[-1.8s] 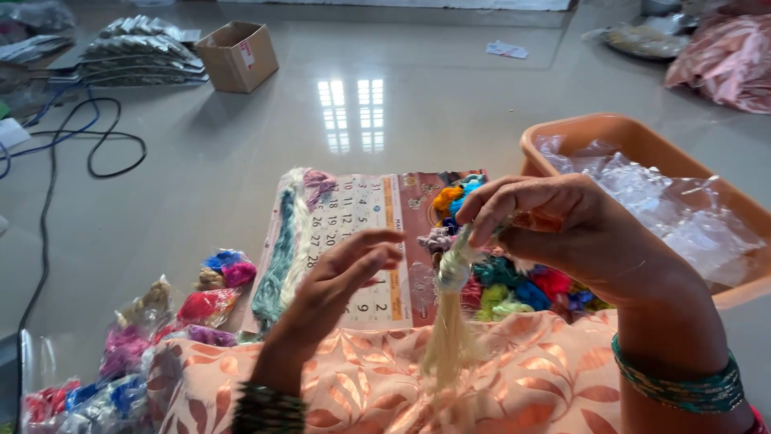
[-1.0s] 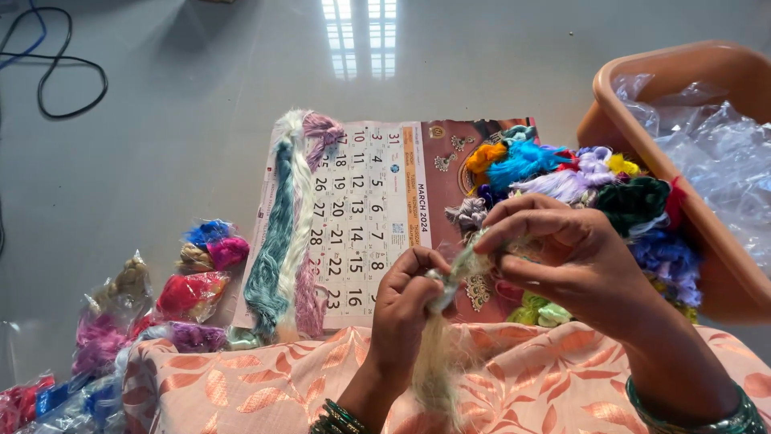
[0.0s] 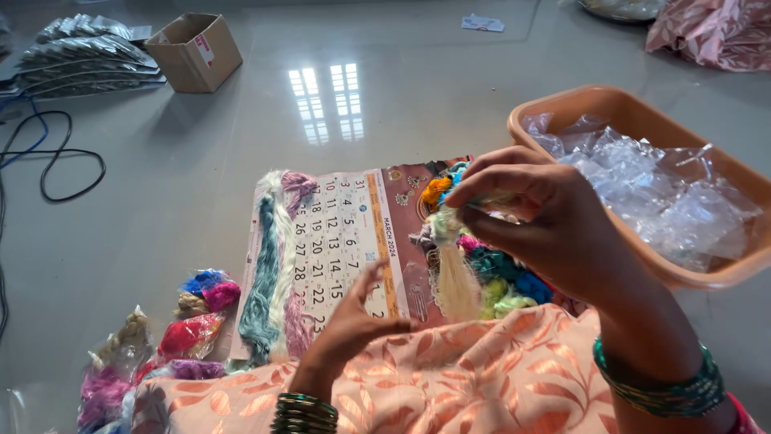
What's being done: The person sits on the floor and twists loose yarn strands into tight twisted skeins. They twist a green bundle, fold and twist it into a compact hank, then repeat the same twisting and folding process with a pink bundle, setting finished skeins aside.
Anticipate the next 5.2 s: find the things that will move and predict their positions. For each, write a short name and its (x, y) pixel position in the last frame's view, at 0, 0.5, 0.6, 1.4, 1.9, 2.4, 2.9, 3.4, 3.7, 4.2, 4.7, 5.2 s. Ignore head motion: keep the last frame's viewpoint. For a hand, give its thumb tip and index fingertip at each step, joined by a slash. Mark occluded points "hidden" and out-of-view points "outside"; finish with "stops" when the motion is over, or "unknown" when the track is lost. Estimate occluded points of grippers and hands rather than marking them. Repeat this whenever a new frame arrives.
pale green yarn bundle: (448, 241) (446, 254) (459, 240) (454, 289) (485, 254) (409, 364) (392, 308) (365, 288) (370, 288) (379, 286) stops
left hand: (415, 329)/(389, 262) (436, 307)/(452, 309) (418, 312)/(430, 313) (500, 330)/(483, 250) (382, 347)/(393, 367) (305, 299)/(322, 309) (366, 308)/(407, 334) (366, 287)/(392, 290) (382, 300)/(387, 303) (381, 297)/(383, 287) (380, 293)/(383, 299) (382, 300)/(384, 301)
right hand: (464, 223)/(453, 202) (494, 243)/(486, 216) (512, 228)/(508, 199) (484, 273)/(466, 245) (556, 224)/(544, 198) (498, 422)/(484, 403) (420, 266)/(419, 257) (398, 299)/(382, 294) (393, 302)/(387, 303) (400, 284)/(395, 284) (400, 284)/(399, 283) (409, 276)/(401, 275)

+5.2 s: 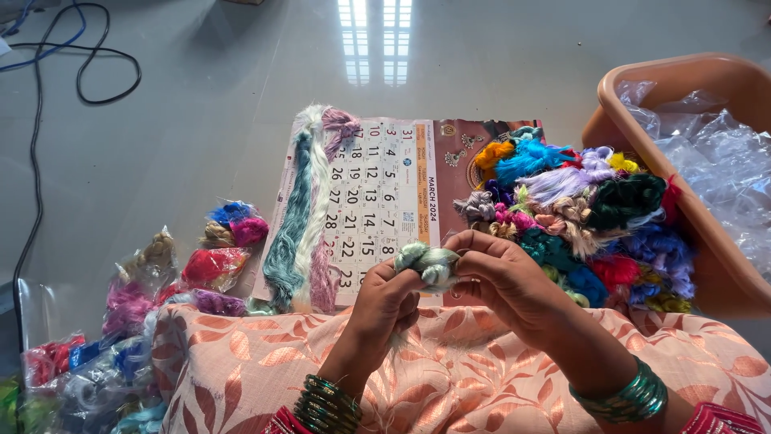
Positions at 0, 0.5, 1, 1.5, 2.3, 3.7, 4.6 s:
pale green yarn bundle: (425, 263) (424, 266) (426, 259) (422, 270) (427, 271) (444, 246) (450, 233)
left hand: (420, 277)/(422, 278) (414, 270)/(434, 288) (426, 275)/(420, 256) (405, 262)/(415, 262) (414, 270)/(432, 254) (408, 266)/(411, 265) (395, 257)/(409, 273)
right hand: (457, 256)/(447, 252) (456, 246)/(438, 243) (455, 263)/(443, 235) (454, 262)/(438, 252) (463, 252)/(445, 244) (507, 208)/(495, 200) (528, 223)/(516, 212)

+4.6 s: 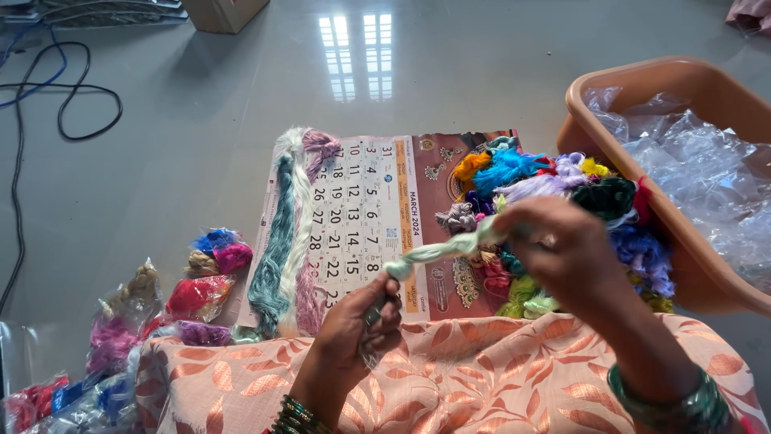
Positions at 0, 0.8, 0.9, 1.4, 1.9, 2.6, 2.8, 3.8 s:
pale green yarn bundle: (431, 252) (431, 316) (423, 313) (417, 305) (421, 293) (403, 291) (408, 283) hidden
left hand: (380, 277)/(393, 293) (418, 318)/(423, 323) (414, 310)/(421, 316) (421, 317)/(424, 301) (419, 302)/(421, 301) (399, 288)/(415, 281) (406, 292)/(410, 280) (421, 312)/(422, 304)
right hand: (505, 239)/(493, 229) (436, 294)/(421, 288) (442, 278)/(417, 287) (430, 323)/(410, 291) (434, 287)/(423, 274) (424, 305)/(414, 271) (434, 284)/(432, 279) (393, 274)/(382, 264)

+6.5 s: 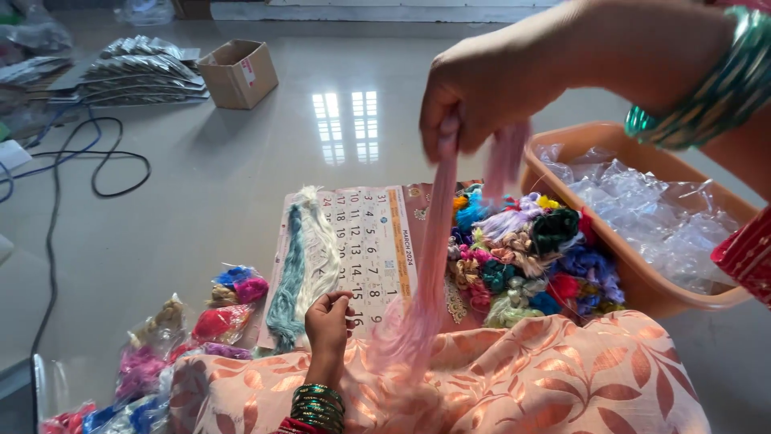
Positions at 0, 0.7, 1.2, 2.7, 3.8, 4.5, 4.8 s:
pink yarn bundle: (441, 211) (480, 270) (487, 227) (494, 166) (587, 164) (573, 207) (588, 213)
left hand: (343, 296)/(349, 295) (464, 297)/(470, 288) (456, 279)/(462, 283) (413, 328)/(400, 306) (427, 357)/(417, 315) (496, 211)/(486, 156) (537, 240)/(542, 216)
right hand: (440, 77)/(416, 80) (474, 279)/(436, 250) (485, 234)/(464, 215) (518, 164)/(510, 147) (533, 173)/(526, 156) (532, 214)/(519, 211) (544, 228)/(516, 218)

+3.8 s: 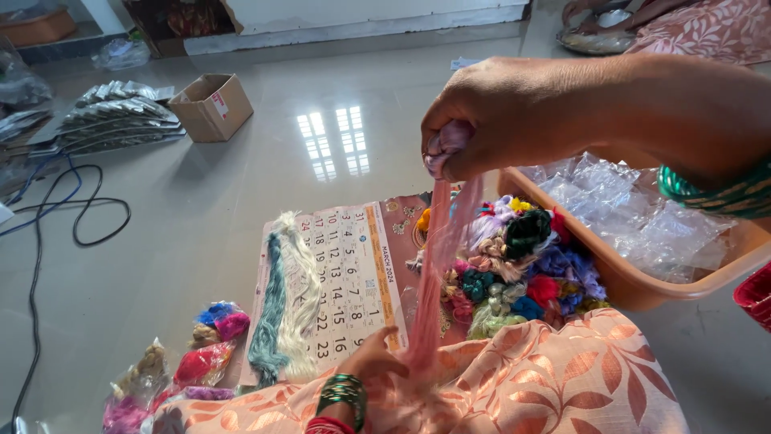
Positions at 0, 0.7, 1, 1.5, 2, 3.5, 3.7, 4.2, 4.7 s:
pink yarn bundle: (442, 175) (446, 218) (453, 224) (445, 220) (442, 231) (437, 166) (430, 199) (432, 240) (447, 247)
left hand: (404, 370)/(394, 327) (412, 223)/(406, 167) (463, 246)/(471, 221) (434, 242)/(444, 231) (429, 237)/(444, 239) (386, 326)/(376, 315) (394, 339)/(381, 289) (422, 275)/(440, 267) (368, 309)/(376, 328)
right hand: (444, 180)/(440, 164) (452, 221)/(447, 218) (457, 236)/(437, 227) (458, 212)/(454, 200) (451, 216)/(438, 214) (436, 173)/(438, 156) (432, 202)/(431, 196) (438, 251)/(422, 228) (471, 245)/(451, 224)

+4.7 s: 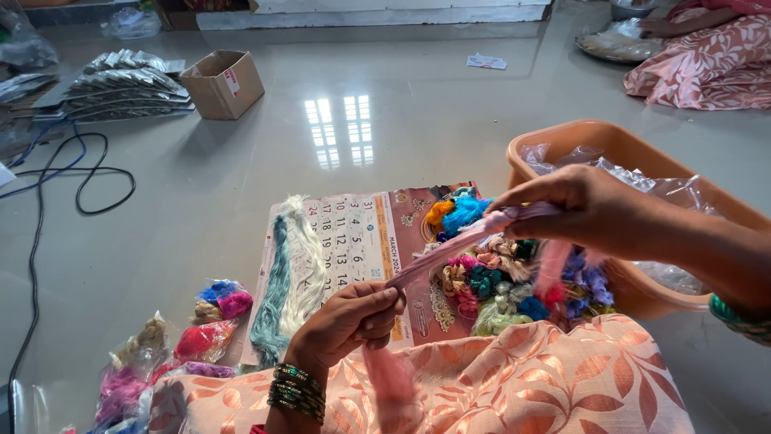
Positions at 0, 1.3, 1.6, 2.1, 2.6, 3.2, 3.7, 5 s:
pink yarn bundle: (476, 233) (497, 171) (499, 175) (499, 176) (496, 191) (506, 187) (505, 188) (510, 206)
left hand: (390, 289)/(397, 309) (476, 224)/(473, 216) (466, 238)/(470, 234) (461, 249)/(465, 249) (455, 288)/(462, 273) (449, 223)/(474, 212) (470, 222)/(517, 243) (451, 284)/(456, 285)
right hand: (504, 231)/(482, 210) (511, 178)/(490, 154) (515, 183)/(495, 156) (517, 185)/(494, 159) (516, 196)/(491, 172) (522, 191)/(490, 170) (513, 193)/(488, 169) (517, 213)/(493, 187)

